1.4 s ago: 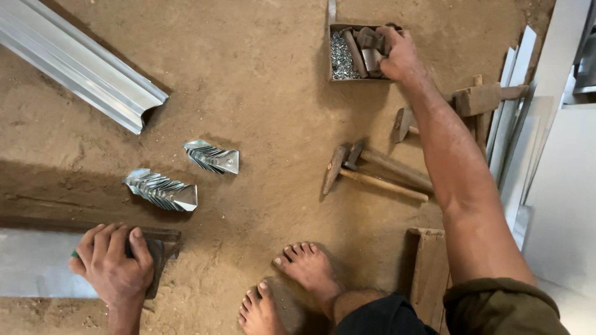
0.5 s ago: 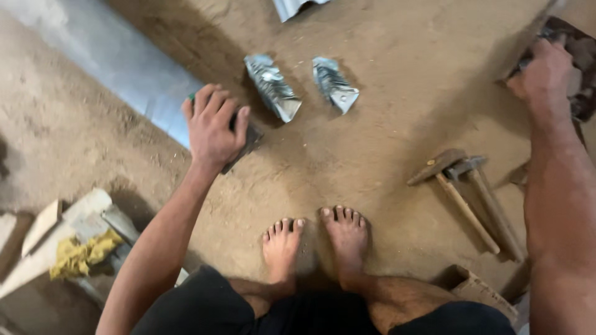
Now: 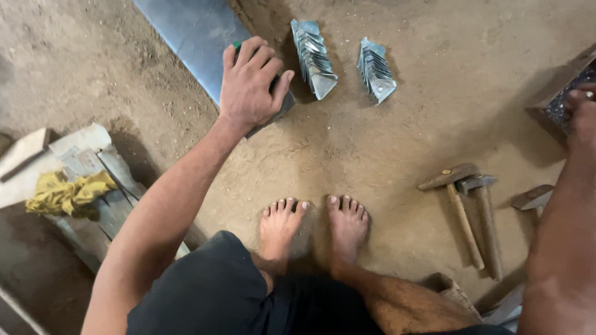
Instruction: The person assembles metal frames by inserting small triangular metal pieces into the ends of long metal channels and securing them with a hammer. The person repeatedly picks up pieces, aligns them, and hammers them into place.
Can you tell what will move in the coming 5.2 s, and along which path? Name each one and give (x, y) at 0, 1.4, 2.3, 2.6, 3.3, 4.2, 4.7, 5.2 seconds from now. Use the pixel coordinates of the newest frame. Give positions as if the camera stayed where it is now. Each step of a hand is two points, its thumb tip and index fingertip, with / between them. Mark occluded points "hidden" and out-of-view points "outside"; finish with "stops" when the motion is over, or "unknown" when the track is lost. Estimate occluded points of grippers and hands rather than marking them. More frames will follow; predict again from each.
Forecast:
handful of small silver rivets: (579, 98) (298, 265) (298, 265) (298, 265) (293, 228) (314, 224) stops
left hand: (291, 76)/(278, 70) (302, 187)/(292, 179) (282, 193)/(273, 187) (278, 198)/(270, 191) (261, 205)/(253, 198) (277, 243)/(285, 216) (272, 261)/(270, 243) (266, 267)/(279, 255)
right hand: (551, 100)/(559, 83) (492, 205)/(500, 188) (478, 214)/(476, 201) (484, 221)/(493, 215) (301, 237)/(290, 228) (297, 291)/(313, 277) (335, 330)/(344, 294) (330, 174)/(309, 158)

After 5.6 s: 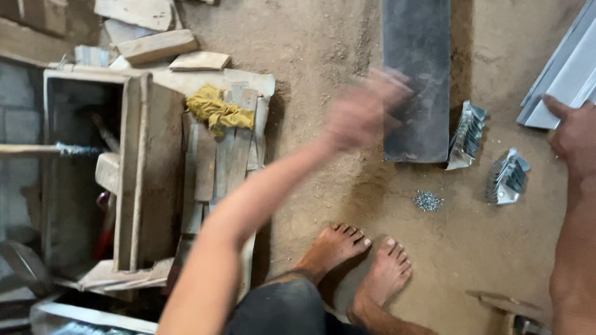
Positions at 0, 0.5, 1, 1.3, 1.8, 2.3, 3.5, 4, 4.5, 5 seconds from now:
long silver metal channel: (565, 73) (593, 32) (584, 41) (576, 44) (492, 64) (384, 48) (380, 87) (374, 94) stops
crumpled yellow cloth: (219, 111) (197, 147) (209, 69) stops
bunch of flat grey strips: (222, 163) (244, 183) (248, 108) (241, 108) (265, 84) stops
left hand: (394, 122)/(401, 86) (234, 157)/(226, 135) (283, 166)/(296, 134) (244, 167)/(249, 131) (388, 138)/(426, 98) (378, 104)/(420, 77) (369, 132)/(409, 108) (365, 142)/(406, 117) (366, 136)/(399, 112) (374, 136)/(389, 113)
right hand: (541, 120)/(536, 80) (531, 132)/(519, 95) (534, 118)/(531, 82) (564, 97)/(550, 61) (446, 151)/(434, 122) (420, 168)/(424, 155) (394, 164)/(424, 145) (389, 161)/(422, 142) (397, 149)/(417, 135) (388, 161)/(407, 149)

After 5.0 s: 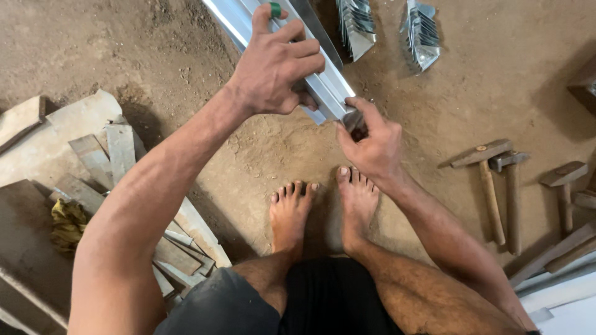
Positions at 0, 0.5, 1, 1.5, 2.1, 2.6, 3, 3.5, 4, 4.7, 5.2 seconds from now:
long silver metal channel: (284, 48) (308, 72) (353, 106) (352, 91) (348, 89) (298, 64) (271, 46) (281, 55) (286, 41) (291, 63) (288, 66)
hammer with dark handle and grey head: (512, 194) (512, 194) (512, 194) (512, 194) (512, 194) (512, 194) (512, 194) (512, 194) (537, 161) (378, 103) (374, 116)
left hand: (310, 106)/(310, 75) (314, 106)/(308, 80) (340, 108)/(337, 94) (341, 106)/(343, 87) (339, 107)/(334, 87) (354, 136)/(337, 86) (325, 116)/(307, 78) (320, 110)/(304, 70) (329, 99)/(316, 65) (324, 112)/(314, 82) (317, 103)/(308, 74)
right hand: (340, 125)/(351, 101) (341, 128)/(352, 101) (363, 138)/(376, 111) (363, 127)/(379, 99) (363, 130)/(373, 104) (354, 144)/(370, 81) (439, 155)/(459, 142) (513, 205)/(532, 199) (555, 173)/(580, 173) (384, 83)/(404, 85) (390, 112)/(403, 109)

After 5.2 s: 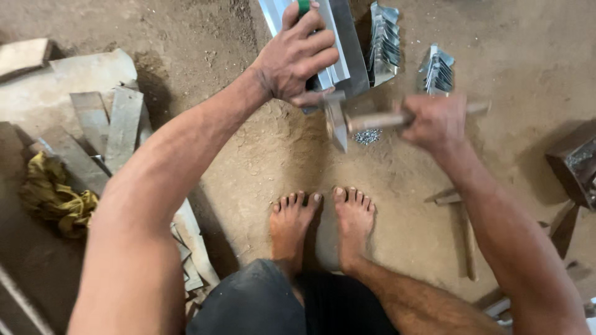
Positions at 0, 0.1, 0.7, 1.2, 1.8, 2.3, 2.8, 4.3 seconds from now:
long silver metal channel: (305, 42) (300, 41) (301, 84) (305, 87) (295, 92) (295, 91) (295, 89) (286, 90)
hammer with dark handle and grey head: (382, 121) (372, 166) (348, 196) stops
hammer with light handle and long rusty head: (467, 233) (467, 233) (467, 233) (467, 233) (467, 233) (467, 233) (461, 221) (354, 171)
left hand: (326, 91)/(325, 57) (331, 106)/(332, 73) (328, 152)/(305, 104) (338, 136)/(321, 88) (330, 145)/(312, 97) (323, 136)/(306, 88) (328, 134)/(310, 88) (318, 138)/(299, 92)
right hand: (396, 124)/(409, 123) (390, 177)/(401, 168) (329, 136)/(331, 143) (390, 140)/(390, 131) (359, 153)/(361, 145) (387, 148)/(396, 134) (457, 241)/(469, 238) (371, 190)/(382, 184)

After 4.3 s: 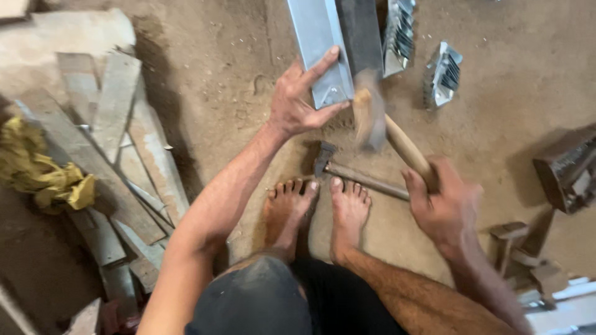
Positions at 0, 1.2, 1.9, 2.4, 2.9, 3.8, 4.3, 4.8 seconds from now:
long silver metal channel: (319, 48) (316, 56) (308, 47) (330, 43) (348, 40) (373, 51) (352, 53) (367, 62)
hammer with light handle and long rusty head: (396, 140) (384, 137) (404, 187) (402, 157) (402, 157) (402, 157) (402, 157) (405, 190)
right hand: (400, 166)/(412, 160) (398, 167)/(411, 166) (404, 203)/(419, 203) (389, 125)/(386, 120) (366, 83)/(369, 72) (373, 76)/(368, 69) (354, 74)/(345, 76) (398, 192)/(414, 190)

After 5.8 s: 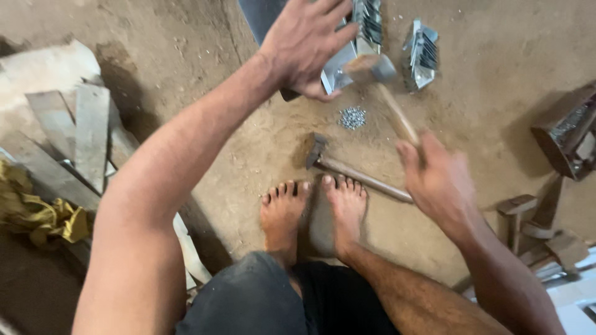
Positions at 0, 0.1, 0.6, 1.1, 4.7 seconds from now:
long silver metal channel: (331, 48) (335, 55) (330, 48) (330, 50) (296, 32)
hammer with light handle and long rusty head: (391, 107) (426, 140) (385, 109) (399, 119) (426, 167)
left hand: (336, 90)/(344, 27) (336, 90)/(345, 26) (330, 86)/(342, 27) (326, 88)/(336, 29) (262, 18)/outside
right hand: (407, 160)/(411, 160) (416, 161)/(423, 134) (403, 151)/(420, 144) (377, 139)/(390, 140) (387, 145)/(398, 126)

